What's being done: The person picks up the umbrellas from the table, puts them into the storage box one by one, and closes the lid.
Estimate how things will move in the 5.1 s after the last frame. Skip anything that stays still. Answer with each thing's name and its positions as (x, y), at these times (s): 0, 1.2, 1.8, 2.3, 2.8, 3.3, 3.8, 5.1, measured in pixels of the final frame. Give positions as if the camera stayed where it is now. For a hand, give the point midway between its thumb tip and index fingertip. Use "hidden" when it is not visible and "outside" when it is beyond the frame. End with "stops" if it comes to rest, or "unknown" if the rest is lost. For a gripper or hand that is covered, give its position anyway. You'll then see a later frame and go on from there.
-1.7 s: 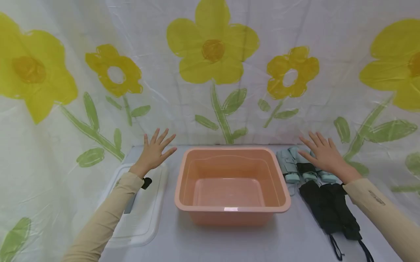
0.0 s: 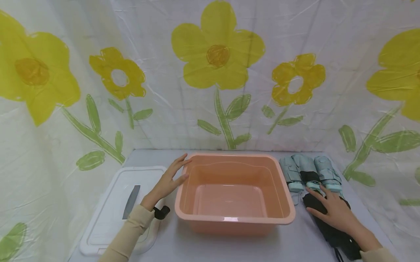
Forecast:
black folded umbrella: (324, 222) (324, 222) (323, 218) (317, 215) (317, 201) (315, 192) (300, 183) (252, 176)
right hand: (304, 199) (309, 212) (308, 209) (304, 209) (303, 195) (302, 180) (289, 169) (243, 164)

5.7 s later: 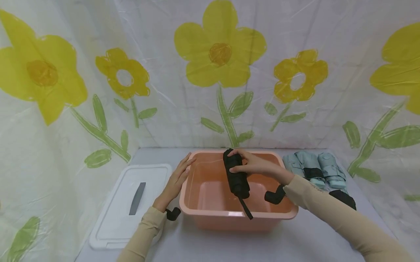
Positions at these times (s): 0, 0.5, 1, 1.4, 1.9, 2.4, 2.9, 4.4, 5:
black folded umbrella: (236, 173) (223, 180) (213, 190) (207, 196) stops
right hand: (227, 163) (214, 171) (203, 181) (198, 185) (197, 188) (203, 179) (211, 169) (253, 156) (275, 156)

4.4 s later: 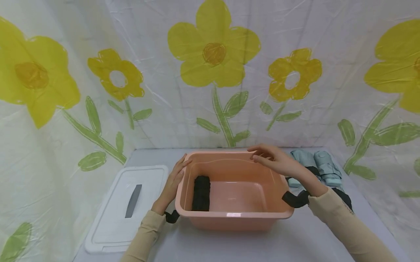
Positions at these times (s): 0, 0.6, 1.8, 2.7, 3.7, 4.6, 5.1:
black folded umbrella with loose fabric: (345, 204) (345, 204) (345, 204) (346, 219) (338, 213) (317, 199) (308, 191)
right hand: (248, 156) (271, 155) (310, 188) (323, 203) (322, 200) (301, 186) (294, 176)

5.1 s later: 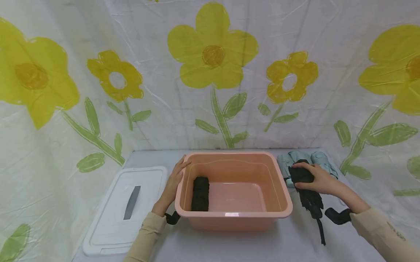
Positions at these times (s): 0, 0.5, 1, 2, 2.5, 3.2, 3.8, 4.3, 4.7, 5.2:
black folded umbrella with loose fabric: (307, 188) (302, 180) (294, 174) (262, 177) (245, 176) (233, 181) (225, 188) (222, 193) (219, 195) (218, 195)
right hand: (292, 176) (288, 166) (281, 158) (248, 161) (232, 162) (220, 167) (214, 176) (209, 184) stops

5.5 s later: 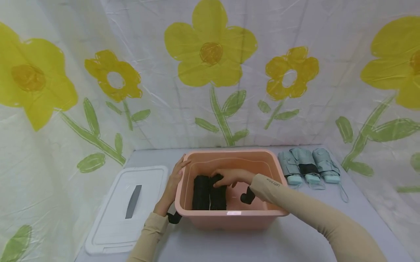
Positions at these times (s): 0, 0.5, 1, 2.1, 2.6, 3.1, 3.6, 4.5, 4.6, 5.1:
right hand: (210, 181) (215, 171) (226, 159) (262, 147) (272, 152) (278, 159) (280, 165) (277, 167) stops

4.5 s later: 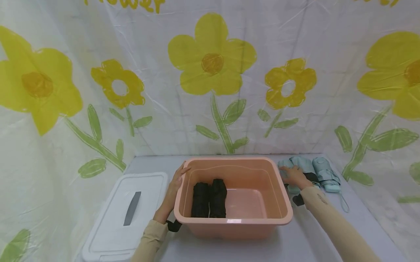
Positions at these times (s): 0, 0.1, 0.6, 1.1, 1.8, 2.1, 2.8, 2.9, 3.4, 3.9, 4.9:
light blue folded umbrella: (289, 177) (289, 177) (288, 176) (287, 175) (287, 176) (287, 176) (284, 172) (284, 170) (282, 160) (280, 156) (254, 167)
right hand: (277, 174) (277, 174) (275, 174) (277, 173) (274, 171) (273, 168) (275, 161) (275, 159) (276, 149) (273, 143) (250, 156)

